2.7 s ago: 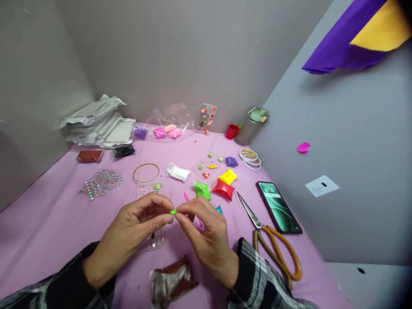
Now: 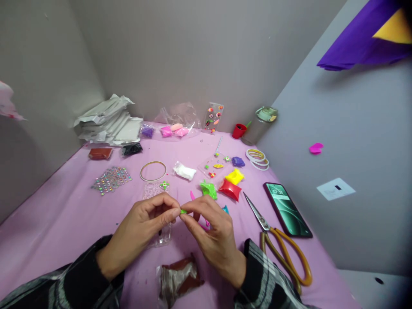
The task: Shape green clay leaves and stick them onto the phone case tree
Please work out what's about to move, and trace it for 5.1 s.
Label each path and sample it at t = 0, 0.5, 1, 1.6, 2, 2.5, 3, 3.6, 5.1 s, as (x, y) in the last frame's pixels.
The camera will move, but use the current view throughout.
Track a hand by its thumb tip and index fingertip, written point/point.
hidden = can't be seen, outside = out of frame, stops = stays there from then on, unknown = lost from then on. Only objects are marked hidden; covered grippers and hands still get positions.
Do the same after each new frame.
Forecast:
small green clay leaf: (183, 211) (182, 211) (182, 210) (182, 210) (182, 210) (181, 210) (181, 209) (181, 210) (163, 215)
left hand: (181, 208)/(178, 217) (180, 208)/(177, 216) (180, 207)/(177, 216) (176, 209)/(181, 210) (177, 210)/(181, 211) (178, 208)/(180, 210) (177, 205)/(180, 214) (178, 206)/(177, 214) (152, 213)/(156, 218)
right hand: (183, 214)/(180, 212) (184, 214)/(181, 213) (184, 212)/(181, 212) (185, 212)/(181, 211) (185, 211)/(181, 210) (185, 211)/(181, 210) (185, 211)/(181, 210) (184, 212)/(181, 210) (166, 214)/(163, 216)

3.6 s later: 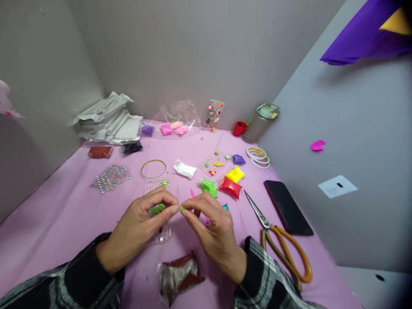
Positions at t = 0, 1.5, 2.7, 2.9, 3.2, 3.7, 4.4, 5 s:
small green clay leaf: (182, 208) (163, 213) (164, 212) (164, 212) (165, 212) (164, 213) hidden hidden
left hand: (178, 203)/(177, 212) (153, 211)/(156, 216) (156, 215)/(163, 218) (156, 215)/(163, 219) (155, 216)/(162, 220) (156, 215)/(164, 218) (151, 209)/(154, 214) (151, 209)/(154, 214)
right hand: (184, 210)/(181, 208) (167, 212)/(164, 213) (167, 212)/(165, 216) (167, 212)/(165, 216) (169, 214)/(165, 211) (169, 216)/(165, 217) stops

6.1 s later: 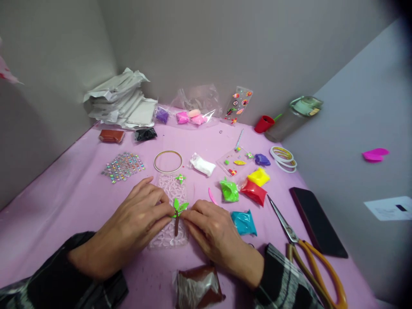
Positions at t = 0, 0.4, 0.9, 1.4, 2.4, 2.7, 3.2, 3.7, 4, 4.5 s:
small green clay piece: hidden hidden hidden hidden hidden hidden (168, 201) (169, 203) (170, 205) (173, 208)
left hand: (170, 213)/(172, 219) (173, 214)/(175, 219) (172, 211)/(174, 219) (172, 213)/(174, 219) (173, 213)/(176, 219) (172, 211)/(173, 216) (169, 203)/(169, 198) (165, 194)/(162, 203) (170, 202)/(164, 204) (173, 206)/(170, 210)
right hand: (187, 221)/(180, 221) (191, 216)/(184, 213) (187, 228)/(181, 230) (186, 228)/(181, 230) (186, 227)/(183, 230) (186, 229)/(182, 231) (194, 220)/(185, 220) (193, 219)/(185, 218) stops

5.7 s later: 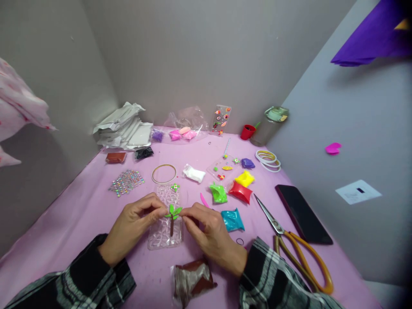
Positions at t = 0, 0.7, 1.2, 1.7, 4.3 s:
left hand: (166, 208)/(164, 220) (168, 211)/(164, 211) (170, 212)/(167, 212) (168, 208)/(173, 207) (168, 206)/(167, 207)

